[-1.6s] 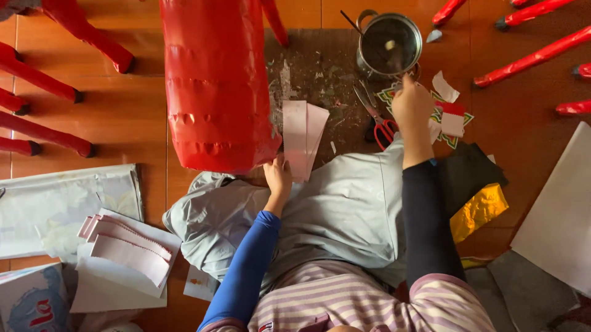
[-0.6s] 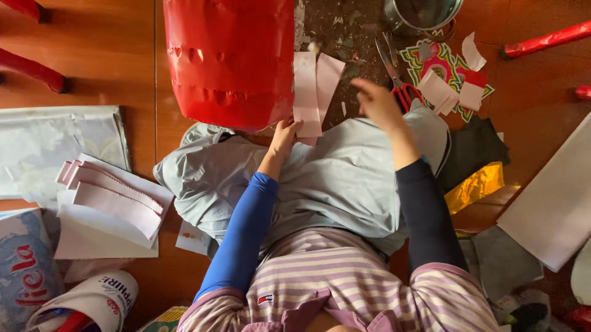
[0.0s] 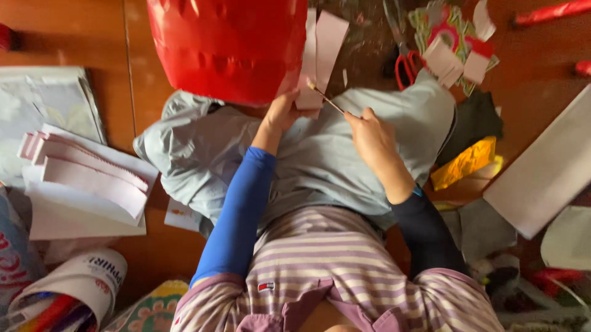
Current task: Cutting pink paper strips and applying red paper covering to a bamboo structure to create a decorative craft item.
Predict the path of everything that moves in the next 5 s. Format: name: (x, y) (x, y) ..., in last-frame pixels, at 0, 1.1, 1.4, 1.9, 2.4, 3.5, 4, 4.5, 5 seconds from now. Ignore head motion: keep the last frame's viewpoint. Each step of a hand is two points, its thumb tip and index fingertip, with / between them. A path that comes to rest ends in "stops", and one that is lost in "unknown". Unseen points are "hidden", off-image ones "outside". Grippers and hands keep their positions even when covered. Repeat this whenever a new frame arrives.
bamboo horse frame partly covered in red paper: (229, 44) (229, 44) (229, 44) (229, 44) (229, 44) (229, 44) (229, 44) (229, 44) outside
red paper strip with pink back: (308, 60) (300, 58) (302, 61) (296, 52) (293, 48) (343, 46) outside outside outside
thin glue brush: (330, 101) (327, 39) (400, 12) outside stops
left hand: (299, 89)/(312, 88) (294, 90)/(304, 92) (293, 112)/(292, 84) (287, 93)/(288, 67) (293, 91)/(297, 70) (279, 96)/(295, 69) outside outside outside
right hand: (355, 124)/(346, 112) (335, 71)/(330, 58) (381, 31)/(388, 15) (310, 93)/(308, 66) (310, 82)/(308, 78) (373, 6)/outside outside outside outside

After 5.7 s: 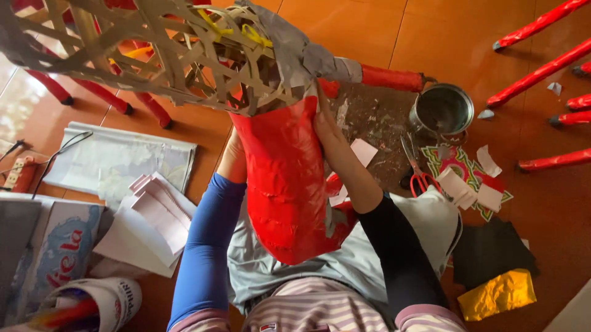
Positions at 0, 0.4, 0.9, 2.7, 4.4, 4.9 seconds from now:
bamboo horse frame partly covered in red paper: (272, 129) (279, 147) (283, 137) (333, 96) (378, 79) (380, 91)
red paper strip with pink back: (277, 124) (284, 138) (285, 129) hidden hidden hidden
left hand: (257, 76)/(279, 72) (252, 124)/(274, 116) (256, 113)/(276, 107) (320, 132)/(315, 120) (342, 122)/(321, 71) (346, 117)/(341, 72)
right hand: (319, 111)/(319, 83) (346, 143)/(350, 103) (333, 140)/(323, 103) unknown

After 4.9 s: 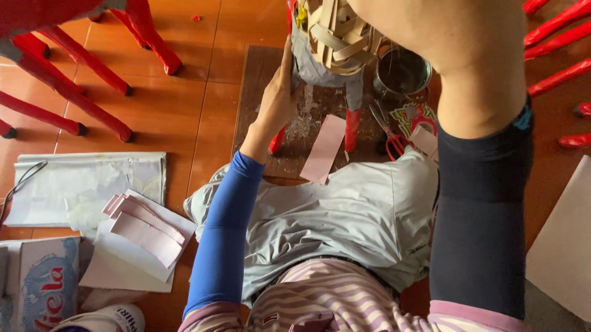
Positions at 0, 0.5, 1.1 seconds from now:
bamboo horse frame partly covered in red paper: (328, 51) (321, 83) (314, 109)
left hand: (303, 86)/(286, 40) (303, 94)/(281, 61) (290, 167)/(284, 160)

